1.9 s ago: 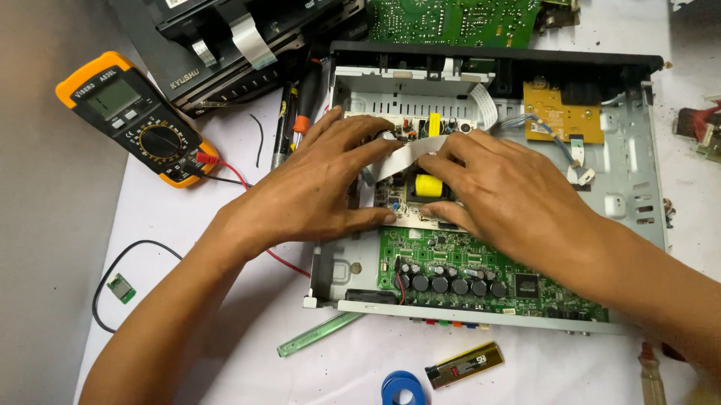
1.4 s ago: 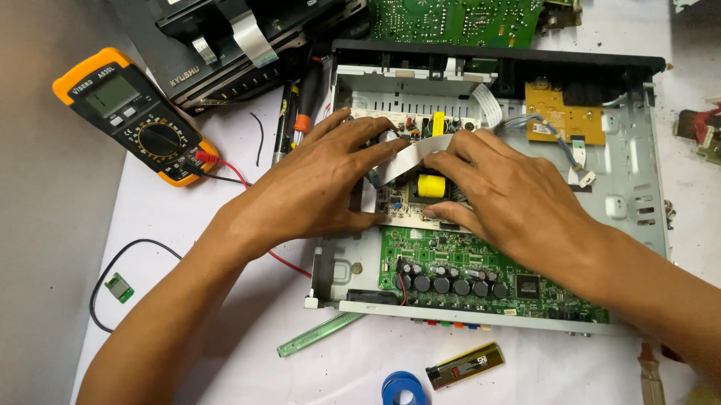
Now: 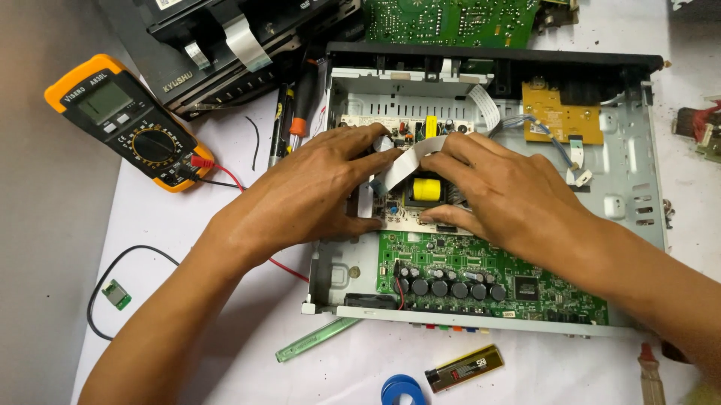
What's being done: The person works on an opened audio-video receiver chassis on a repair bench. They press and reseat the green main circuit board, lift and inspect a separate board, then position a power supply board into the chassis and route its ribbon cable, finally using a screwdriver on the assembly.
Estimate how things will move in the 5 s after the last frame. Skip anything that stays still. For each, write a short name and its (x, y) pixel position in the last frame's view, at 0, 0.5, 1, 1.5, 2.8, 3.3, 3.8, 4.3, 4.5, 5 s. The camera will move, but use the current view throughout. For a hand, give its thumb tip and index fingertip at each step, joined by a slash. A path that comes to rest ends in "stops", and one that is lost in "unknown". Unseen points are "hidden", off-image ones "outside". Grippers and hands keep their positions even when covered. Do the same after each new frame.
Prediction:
left hand: (379, 226)/(401, 153) (407, 229)/(419, 115) (382, 131)/(368, 72) (363, 142)/(373, 102) (368, 130)/(370, 98) (368, 131)/(359, 97) (380, 199)/(386, 123) (367, 213)/(377, 128) (368, 213)/(376, 127) (412, 249)/(414, 216)
right hand: (428, 221)/(424, 160) (507, 208)/(489, 148) (595, 308)/(595, 241) (600, 312)/(591, 279) (581, 376)/(556, 325) (600, 329)/(568, 297) (563, 285)/(487, 226) (533, 260)/(473, 224) (537, 263)/(472, 228) (532, 264)/(472, 232)

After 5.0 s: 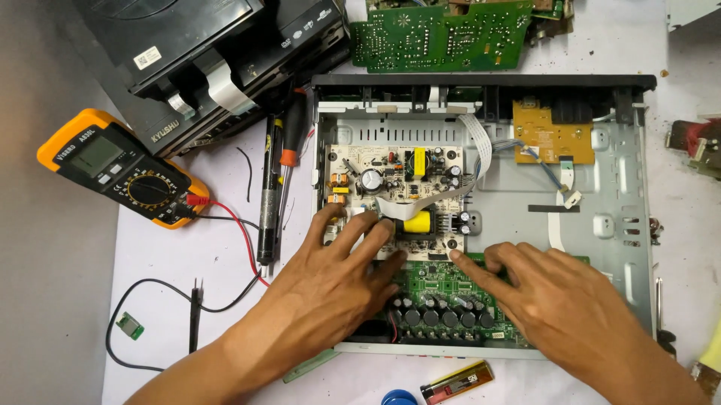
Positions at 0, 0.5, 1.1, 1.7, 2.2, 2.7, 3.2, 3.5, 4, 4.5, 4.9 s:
left hand: (397, 287)/(400, 252) (390, 298)/(412, 257) (299, 211)/(292, 191) (324, 247)/(288, 200) (475, 353)/(487, 331) (459, 340)/(462, 341) (486, 352)/(484, 348) (496, 361)/(481, 354) (470, 354)/(469, 347) (511, 388)/(493, 365) (524, 402)/(512, 370)
right hand: (516, 286)/(459, 256) (557, 320)/(530, 283) (705, 272)/(706, 256) (668, 243)/(668, 214) (688, 234)/(699, 198) (695, 251)/(690, 231) (671, 234)/(668, 225) (681, 235)/(686, 232) (679, 236)/(685, 225) (660, 228)/(664, 216) (647, 232)/(652, 219)

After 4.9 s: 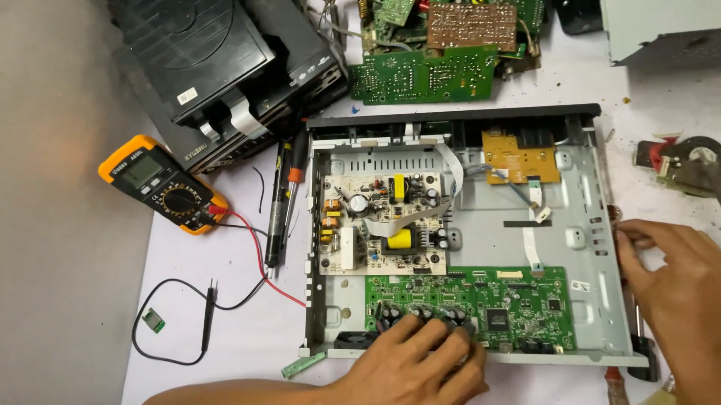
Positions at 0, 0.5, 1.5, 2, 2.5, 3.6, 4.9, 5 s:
left hand: (488, 379)/(478, 351) (365, 225)/(366, 215) (366, 222)/(365, 213) (365, 222)/(366, 212) (363, 218)/(365, 209) (357, 216)/(360, 201) (363, 208)/(366, 185) (361, 208)/(363, 186)
right hand: (621, 238)/(624, 225) (571, 309)/(558, 286) (456, 277)/(432, 256) (464, 285)/(434, 261) (463, 285)/(449, 255) (459, 182)/(411, 160) (687, 285)/(676, 268) (671, 279)/(667, 260)

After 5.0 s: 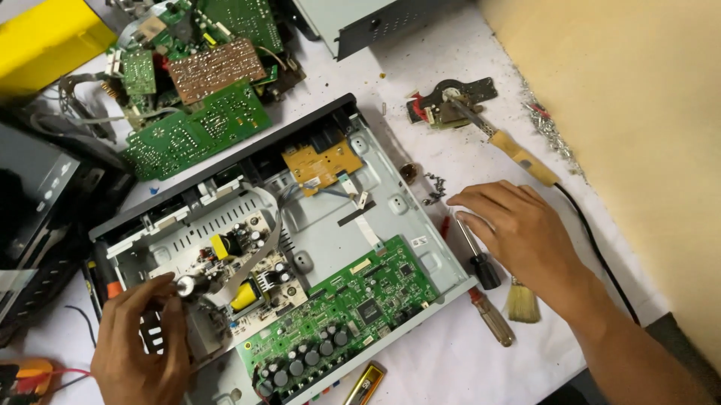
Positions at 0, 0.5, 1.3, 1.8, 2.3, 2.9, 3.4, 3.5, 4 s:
small dark screw: hidden hidden (200, 339) (115, 310) hidden hidden (122, 302) stops
left hand: (177, 302)/(165, 280) (170, 306)/(157, 284) (20, 349)/(11, 344) (81, 339)/(53, 340) (121, 337)/(105, 342) (124, 336)/(108, 342) (119, 337)/(109, 336) (115, 337)/(108, 336) (126, 333)/(116, 335)
right hand: (465, 213)/(453, 201) (437, 205)/(426, 196) (247, 333)/(227, 315) (141, 296)/(148, 287) (157, 262)/(168, 274) (152, 280)/(177, 283) (153, 287)/(165, 285) (155, 285)/(170, 284) (156, 290)/(162, 282)

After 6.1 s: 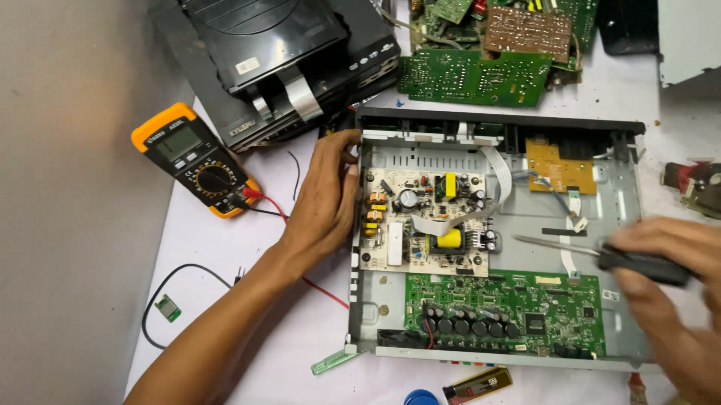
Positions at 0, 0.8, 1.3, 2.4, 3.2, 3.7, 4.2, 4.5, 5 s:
black-handled screwdriver: (603, 255) (373, 157) (370, 156) (365, 157) (366, 155) (364, 155) (362, 155) (360, 155) hidden
left hand: (351, 169)/(360, 136) (343, 179)/(360, 162) (345, 181)/(363, 169) (368, 172)/(363, 159) (364, 173)/(353, 133) (375, 181)/(359, 140) (362, 173)/(364, 143) (358, 169)/(355, 130) (347, 174)/(356, 131)
right hand: (623, 270)/(612, 245) (373, 163)/(371, 138) (374, 168)/(369, 146) (375, 179)/(372, 155) (387, 178)/(370, 137) (339, 175)/(408, 165) (339, 174)/(416, 173) (362, 176)/(356, 130) (357, 177)/(356, 142)

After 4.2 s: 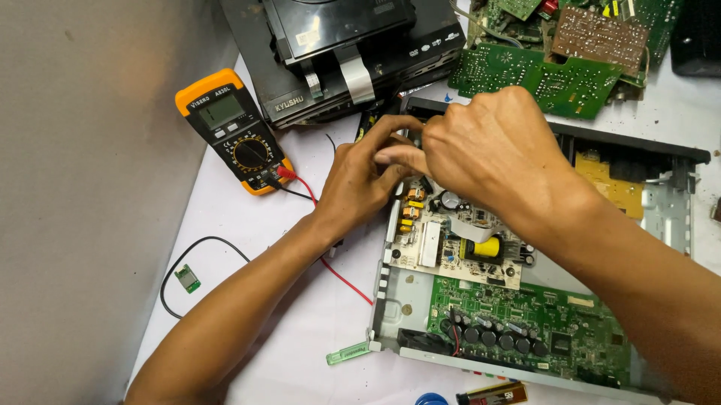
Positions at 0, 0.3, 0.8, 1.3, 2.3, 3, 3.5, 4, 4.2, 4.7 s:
black-handled screwdriver: (415, 144) (414, 144) hidden hidden (466, 140) (569, 165) (566, 165) (560, 172) (552, 176) (546, 176)
left hand: (411, 163)/(421, 132) (406, 158)/(411, 117) (394, 162)/(414, 118) (408, 160)/(413, 119) (414, 162)/(429, 134) (422, 158)/(437, 145) stops
right hand: (386, 161)/(470, 170) (412, 166)/(413, 117) (407, 167)/(410, 129) (407, 162)/(422, 143) (461, 151)/(486, 127) (564, 158)/(582, 151) (559, 157)/(575, 151) (555, 176)/(570, 169) (547, 190)/(547, 170) (536, 187)/(552, 163)

